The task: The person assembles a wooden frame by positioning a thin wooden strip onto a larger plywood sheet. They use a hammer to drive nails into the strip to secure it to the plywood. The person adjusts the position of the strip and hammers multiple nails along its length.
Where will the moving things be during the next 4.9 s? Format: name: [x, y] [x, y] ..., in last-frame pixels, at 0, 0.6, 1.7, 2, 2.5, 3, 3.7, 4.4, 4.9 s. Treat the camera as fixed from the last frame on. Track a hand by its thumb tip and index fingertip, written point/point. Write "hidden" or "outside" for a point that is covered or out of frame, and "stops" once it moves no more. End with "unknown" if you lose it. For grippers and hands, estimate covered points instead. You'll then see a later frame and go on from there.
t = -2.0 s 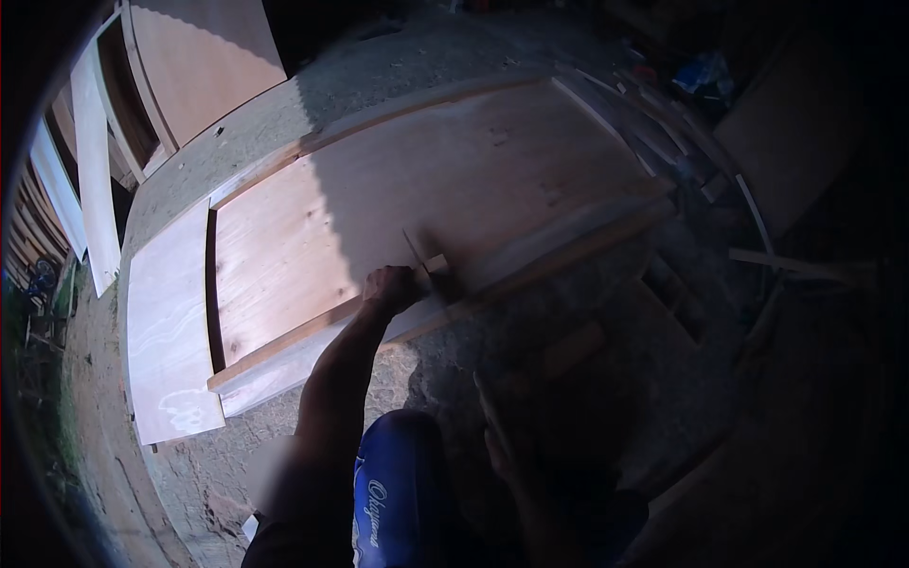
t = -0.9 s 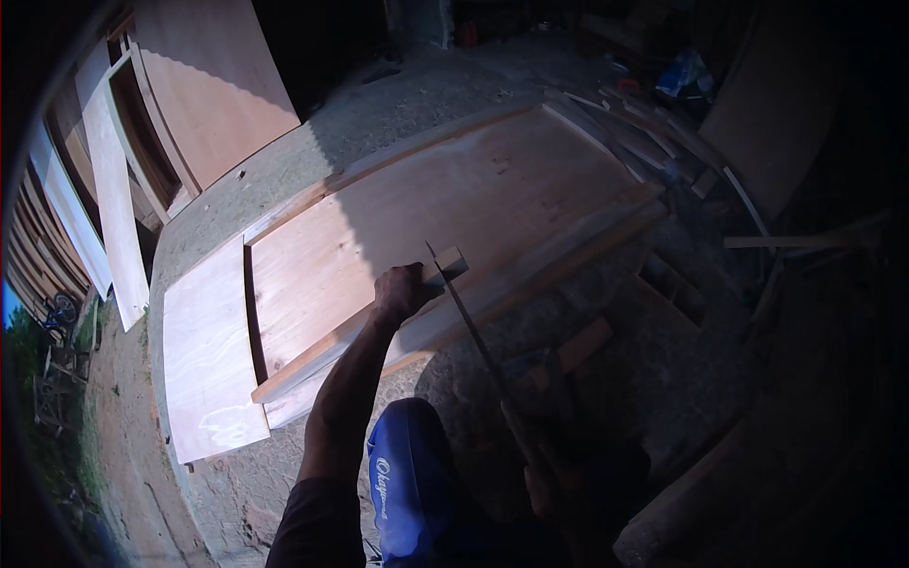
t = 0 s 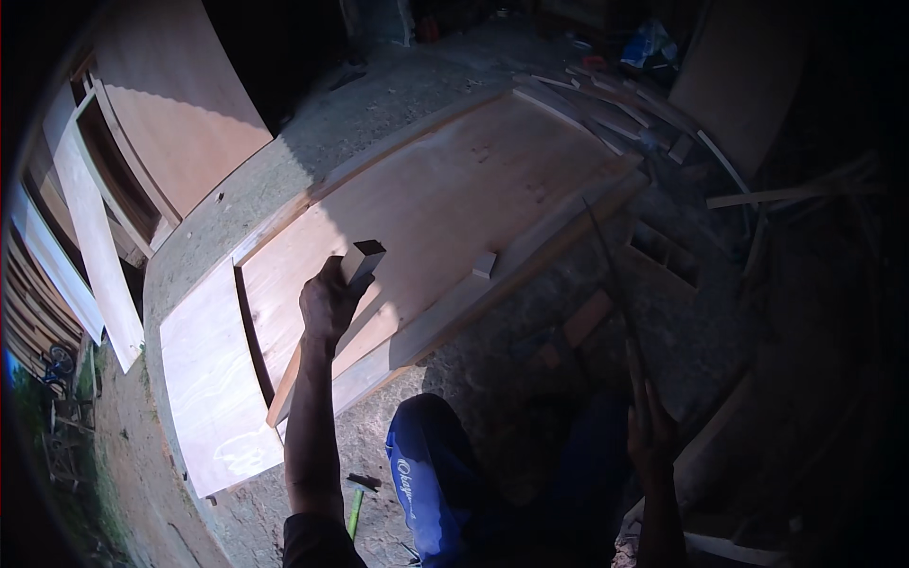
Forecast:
long wooden strip: [301, 355] [268, 336] [259, 338] [242, 342] [257, 323] [244, 351] [288, 315] [288, 313] [293, 310]
hand saw: [621, 304] [609, 352] hidden hidden hidden hidden hidden hidden hidden
left hand: [370, 278]/[347, 265] [282, 296]/[268, 264] [189, 300]/[209, 291] [171, 318]/[190, 310] [241, 324]/[246, 309] [287, 357]/[290, 323] [358, 418]/[329, 383] [354, 411]/[331, 387] [345, 393]/[324, 373]
right hand: [633, 413]/[641, 386] [618, 421]/[613, 400] [368, 362]/[360, 326] [354, 386]/[329, 340] [337, 411]/[332, 399] [346, 331]/[321, 279] [305, 346]/[323, 336] [295, 339]/[317, 330] [313, 351]/[329, 330]

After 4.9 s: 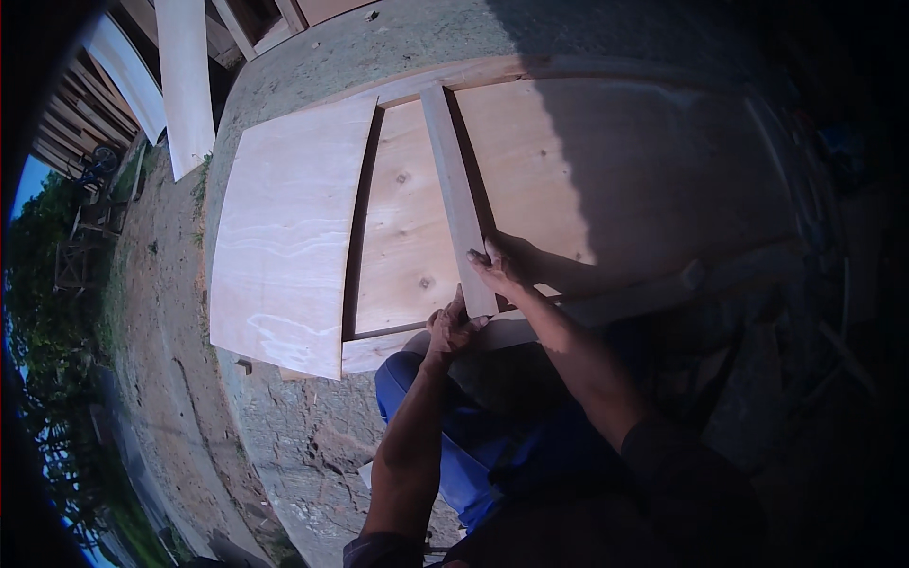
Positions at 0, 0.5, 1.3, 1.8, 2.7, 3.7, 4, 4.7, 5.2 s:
long wooden strip: [457, 196] [456, 207] [452, 199] [452, 198] [455, 193] [459, 211] [458, 205] [483, 190] [518, 200]
left hand: [488, 323]/[464, 284] [473, 307]/[471, 286] [471, 258]/[467, 268] [472, 258]/[467, 263] [472, 259]/[467, 266] [474, 316]/[461, 298] [471, 296]/[464, 292] [453, 262]/[429, 275] [450, 256]/[433, 278]
right hand: [466, 257]/[487, 235] [501, 308]/[490, 269] [487, 313]/[488, 276] [488, 309]/[491, 274] [487, 312]/[490, 275] [494, 311]/[490, 276] [494, 309]/[485, 288] [461, 297]/[454, 279] [468, 301]/[455, 283]

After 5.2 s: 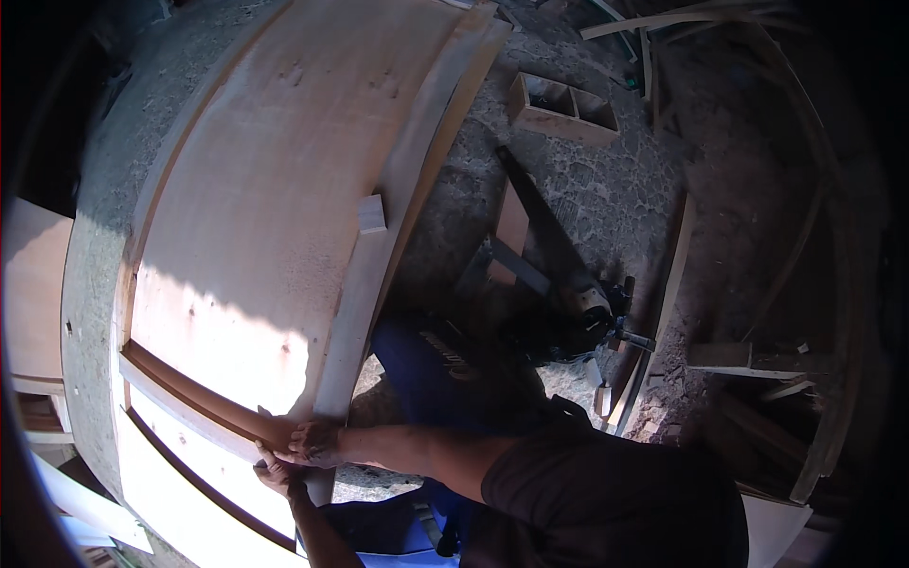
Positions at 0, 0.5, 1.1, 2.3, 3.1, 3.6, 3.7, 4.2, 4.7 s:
long wooden strip: [203, 409] [208, 417] [201, 428] [206, 499] [199, 415] [194, 427] [193, 424] [195, 411] [203, 426]
green-handled hammer: hidden hidden hidden outside [294, 405] [294, 416] [292, 414] [296, 402] [320, 420]
left hand: [257, 442]/[277, 454] [245, 441]/[265, 448] [263, 424]/[271, 434] outside [255, 419]/[271, 427] [253, 429]/[273, 436] [252, 427]/[272, 434] [254, 419]/[273, 427] [248, 422]/[267, 435]
right hand: [298, 454]/[279, 454] [442, 337]/[431, 312] [518, 335]/[511, 329] [360, 559]/[344, 556] [293, 422]/[293, 413] [300, 432]/[308, 423] [299, 431]/[307, 421] [303, 422]/[302, 412] [330, 434]/[327, 419]

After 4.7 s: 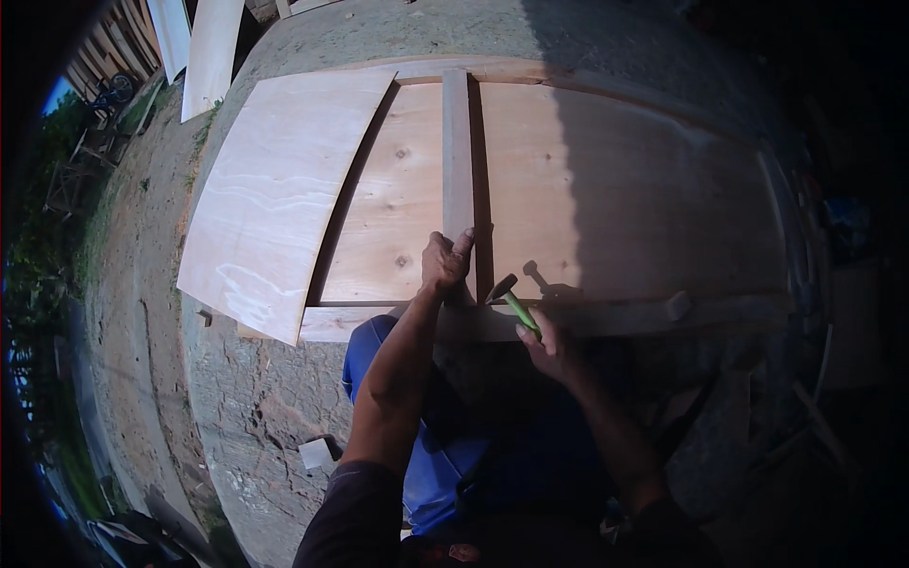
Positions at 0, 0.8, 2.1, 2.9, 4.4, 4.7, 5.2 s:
green-handled hammer: [523, 314] [512, 325] [505, 385] [504, 315] [510, 318] [546, 277] [545, 279]
left hand: [472, 231]/[449, 251] [478, 229]/[452, 248] [474, 228]/[448, 247] [477, 229]/[451, 248] [472, 226]/[447, 247] [464, 229]/[438, 250] [453, 228]/[446, 247]
right hand: [516, 328]/[522, 320] [515, 348]/[525, 333] [513, 377]/[525, 354] [506, 331]/[514, 331] [508, 333]/[511, 333] [542, 289]/[544, 291] [537, 291]/[541, 294]

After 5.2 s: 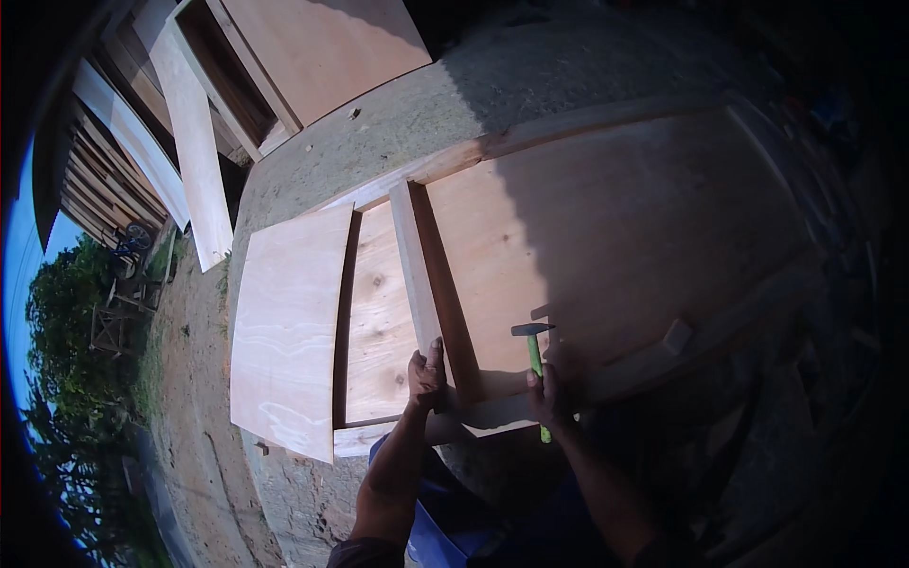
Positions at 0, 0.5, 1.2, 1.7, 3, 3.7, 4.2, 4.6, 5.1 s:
green-handled hammer: [535, 361] [539, 356] [545, 347] [547, 344] [543, 347] [484, 443] [476, 441] [480, 460] [481, 422]
right hand: [530, 375]/[536, 375] [533, 371]/[540, 373] [539, 365]/[544, 369] [541, 363]/[545, 367] [539, 363]/[541, 370] [514, 432]/[485, 427] [511, 429]/[476, 439] [510, 438]/[476, 452] [503, 436]/[480, 420]

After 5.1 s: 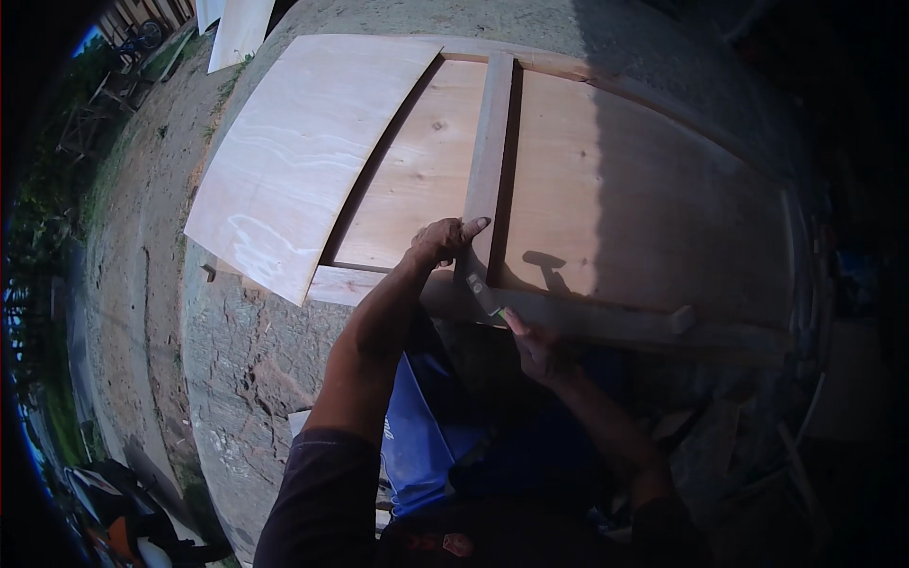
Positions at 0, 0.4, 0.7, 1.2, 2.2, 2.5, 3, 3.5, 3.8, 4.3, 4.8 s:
green-handled hammer: [503, 312] [502, 302] [507, 316] [494, 297] [548, 109] [519, 57] [507, 36] outside [513, 50] [504, 13] [511, 64]
left hand: [489, 222]/[463, 246] [485, 220]/[461, 242] [423, 241]/[406, 246] [417, 256]/[408, 241] [493, 271]/[449, 240] stops
right hand: [517, 335]/[505, 309] [514, 324]/[500, 296] [517, 339]/[509, 310] [509, 327]/[499, 299] [545, 138]/[560, 111] [529, 98]/[531, 69] [518, 72]/[522, 41] [514, 40]/[528, 7] [523, 79]/[524, 49] [511, 60]/[517, 27] [520, 94]/[519, 69]

